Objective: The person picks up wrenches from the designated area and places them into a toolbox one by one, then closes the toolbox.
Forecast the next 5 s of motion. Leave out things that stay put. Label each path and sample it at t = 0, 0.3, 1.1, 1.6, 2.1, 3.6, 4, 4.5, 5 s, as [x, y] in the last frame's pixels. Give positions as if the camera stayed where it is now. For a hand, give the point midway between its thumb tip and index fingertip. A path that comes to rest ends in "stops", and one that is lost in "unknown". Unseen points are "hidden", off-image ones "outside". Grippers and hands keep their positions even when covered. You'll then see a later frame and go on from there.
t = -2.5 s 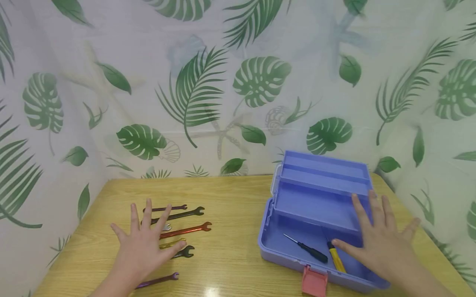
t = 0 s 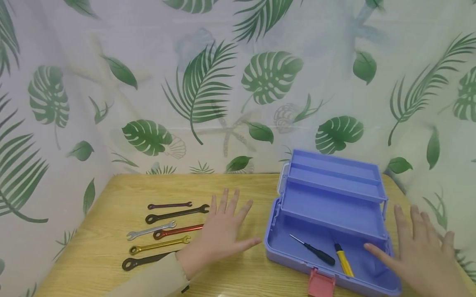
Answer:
lavender plastic toolbox: [332, 223] [332, 223] [332, 223] [331, 222] [328, 222] [302, 216] [297, 216] stops
left hand: [263, 213] [277, 215] [287, 216] unknown
right hand: [376, 216] [376, 223] [371, 233] [369, 233] [365, 228] [341, 222] [336, 221] stops

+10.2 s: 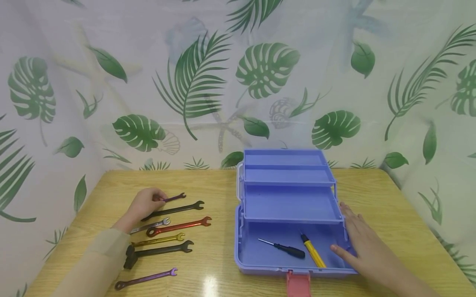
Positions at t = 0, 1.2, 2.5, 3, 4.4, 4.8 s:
small dark purple wrench: [166, 200] [188, 187] [242, 195] [260, 198] [283, 212] [282, 214]
left hand: [179, 197] [198, 184] [244, 191] [262, 193] [284, 206] [283, 206]

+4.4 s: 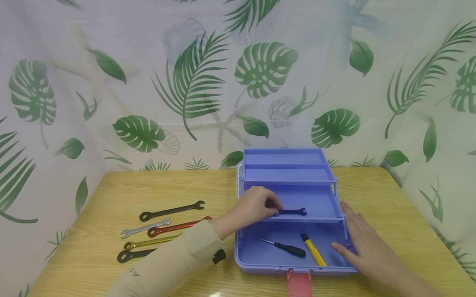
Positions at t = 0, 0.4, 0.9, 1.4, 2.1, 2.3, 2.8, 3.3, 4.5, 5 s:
left hand: [284, 205] [283, 205] [281, 204] [273, 200] [253, 190] [244, 185] [223, 180] [205, 181] [192, 198] [192, 202]

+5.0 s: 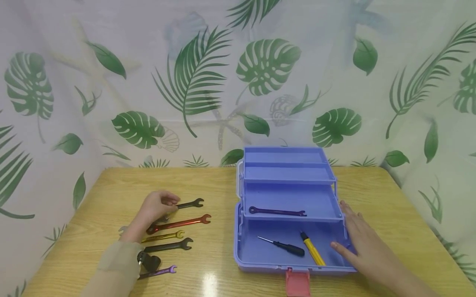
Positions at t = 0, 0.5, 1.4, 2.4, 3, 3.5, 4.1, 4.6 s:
black combination wrench: [173, 208] [172, 207] [173, 206] [173, 206] [174, 206] [177, 198] [188, 195] [207, 195]
left hand: [191, 200] [192, 202] [192, 203] [192, 203] [192, 201] [195, 194] [206, 191] [221, 192]

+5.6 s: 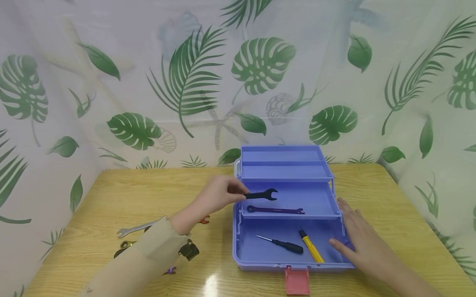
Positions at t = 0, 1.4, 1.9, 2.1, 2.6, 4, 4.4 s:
black combination wrench: [243, 196] [289, 196] [285, 201] [283, 203] stops
left hand: [253, 192] [293, 192] [288, 194] [287, 194] [289, 195] [267, 190] [253, 190]

